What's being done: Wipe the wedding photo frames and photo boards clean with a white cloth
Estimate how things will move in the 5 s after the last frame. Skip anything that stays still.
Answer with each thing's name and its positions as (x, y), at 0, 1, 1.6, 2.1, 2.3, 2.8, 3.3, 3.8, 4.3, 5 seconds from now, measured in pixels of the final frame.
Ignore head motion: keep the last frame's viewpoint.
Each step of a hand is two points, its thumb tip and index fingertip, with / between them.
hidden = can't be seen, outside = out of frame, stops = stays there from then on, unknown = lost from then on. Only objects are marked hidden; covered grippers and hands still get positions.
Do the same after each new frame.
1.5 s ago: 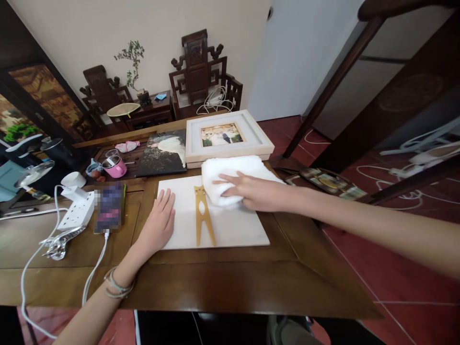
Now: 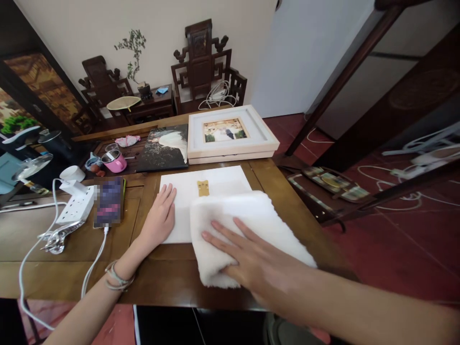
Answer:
white fluffy cloth: (241, 233) (211, 198) (216, 239) (204, 188) (198, 218) (207, 182) (211, 174) (267, 228) (240, 170) (253, 199)
left hand: (173, 203)/(178, 189) (172, 204)/(177, 188) (171, 205)/(177, 188) (166, 197)/(170, 182) (161, 195)/(168, 180) (176, 206)/(184, 196) (176, 206)/(181, 193) stops
right hand: (239, 276)/(218, 271) (211, 224)/(190, 221) (200, 280)/(194, 269) (180, 213)/(177, 208) (180, 255)/(177, 248) (202, 200)/(187, 205) (208, 184)/(195, 192) (279, 263)/(252, 269) (251, 191)/(223, 192) (268, 224)/(238, 226)

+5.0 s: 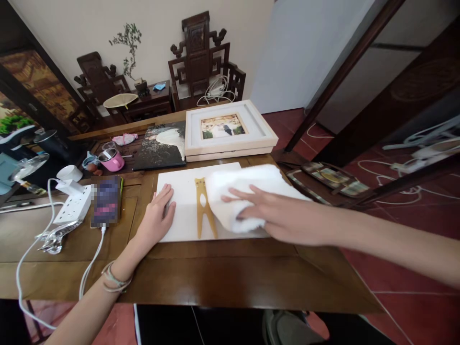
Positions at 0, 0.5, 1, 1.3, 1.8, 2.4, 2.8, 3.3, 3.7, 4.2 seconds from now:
white fluffy cloth: (250, 196) (260, 208) (238, 181) (232, 200) (222, 183) (225, 228) (208, 176) (213, 230) (202, 179) (212, 217)
left hand: (174, 203)/(177, 190) (174, 203)/(176, 191) (174, 203)/(175, 190) (173, 203)/(176, 189) (174, 203)/(177, 189) (173, 203)/(177, 190) (172, 203)/(177, 189) (170, 204)/(178, 189) (164, 195)/(169, 182) (167, 197)/(173, 187)
right hand: (266, 221)/(236, 224) (267, 241)/(237, 242) (242, 202)/(212, 198) (229, 237)/(201, 224) (223, 206)/(197, 202) (220, 273)/(199, 262) (200, 199)/(184, 194) (211, 263)/(190, 257) (189, 205)/(177, 198) (219, 241)/(198, 253)

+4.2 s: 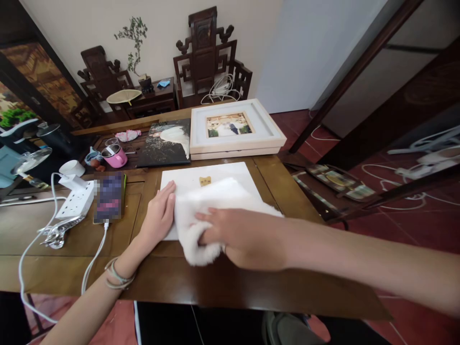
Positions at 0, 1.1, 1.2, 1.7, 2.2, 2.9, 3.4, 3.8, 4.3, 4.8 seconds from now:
white fluffy cloth: (218, 217) (263, 196) (274, 229) (244, 167) (279, 237) (251, 183) (257, 194) (236, 216) (220, 177) (233, 249)
left hand: (172, 195)/(178, 185) (178, 202)/(180, 188) (179, 202)/(181, 188) (179, 202)/(182, 188) (180, 202)/(182, 189) (179, 202)/(182, 188) (180, 202)/(181, 189) (176, 201)/(181, 189) stops
right hand: (225, 241)/(203, 252) (276, 229)/(245, 231) (301, 267)/(270, 277) (256, 185)/(226, 189) (311, 271)/(274, 282) (267, 208)/(238, 208) (267, 211)/(234, 213) (236, 246)/(207, 239) (222, 201)/(196, 198) (218, 299)/(200, 281)

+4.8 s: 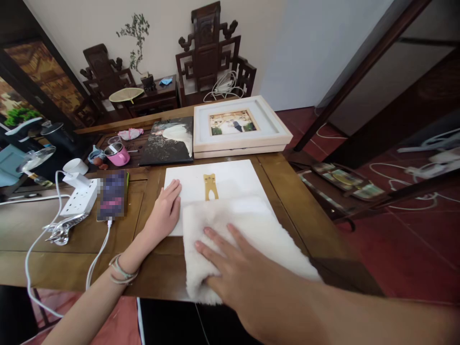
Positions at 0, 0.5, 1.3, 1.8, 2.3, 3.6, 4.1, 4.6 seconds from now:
white fluffy cloth: (237, 247) (216, 177) (217, 174) (218, 229) (192, 171) (250, 167) (282, 237) (254, 185)
left hand: (179, 198)/(185, 186) (179, 198)/(186, 183) (179, 196)/(185, 183) (172, 190)/(176, 177) (182, 199)/(190, 189) (182, 200)/(185, 187) stops
right hand: (222, 297)/(204, 279) (207, 203)/(192, 198) (209, 194)/(191, 192) (213, 268)/(200, 262) (185, 183)/(176, 193) (260, 187)/(231, 188) (308, 272)/(276, 275) (253, 212)/(223, 207)

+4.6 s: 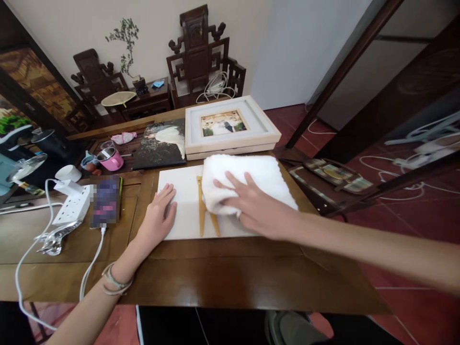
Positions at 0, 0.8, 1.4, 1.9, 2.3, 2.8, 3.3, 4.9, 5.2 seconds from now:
white fluffy cloth: (244, 185) (224, 178) (208, 180) (217, 244) (207, 178) (212, 231) (183, 174) (249, 189) (279, 245)
left hand: (175, 203)/(179, 191) (175, 202)/(177, 187) (174, 202)/(178, 187) (171, 202)/(177, 188) (171, 199)/(175, 186) (160, 192)/(164, 180) (176, 201)/(182, 192) (177, 204)/(179, 189) (177, 203)/(179, 190)
right hand: (245, 213)/(216, 208) (218, 210)/(197, 201) (205, 206)/(186, 201) (206, 288)/(191, 272) (201, 203)/(184, 197) (205, 269)/(194, 266) (173, 186)/(167, 195) (264, 213)/(240, 219) (308, 278)/(276, 290)

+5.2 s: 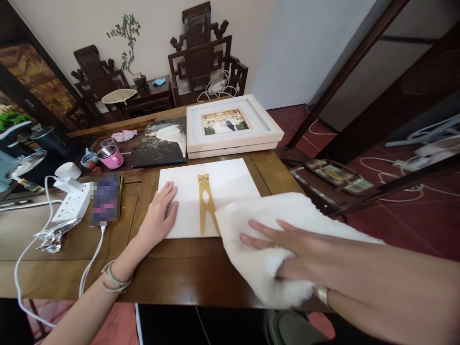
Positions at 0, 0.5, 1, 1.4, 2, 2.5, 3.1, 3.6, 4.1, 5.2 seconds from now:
white fluffy cloth: (280, 244) (237, 180) (237, 200) (224, 193) (216, 182) (220, 221) (205, 174) (222, 234) (194, 182) (187, 173)
left hand: (178, 202)/(179, 188) (175, 202)/(179, 187) (175, 202)/(179, 187) (175, 202)/(179, 187) (175, 202)/(179, 187) (173, 203)/(179, 187) (174, 202)/(183, 188) (172, 203)/(179, 188) (157, 189)/(165, 178) (174, 203)/(179, 190)
right hand: (310, 278)/(277, 290) (232, 209)/(210, 202) (243, 231)/(213, 227) (216, 218)/(194, 212) (210, 209)/(189, 202) (219, 271)/(200, 257) (199, 198)/(182, 190) (219, 279)/(199, 265) (184, 212)/(174, 205) (176, 178)/(175, 189)

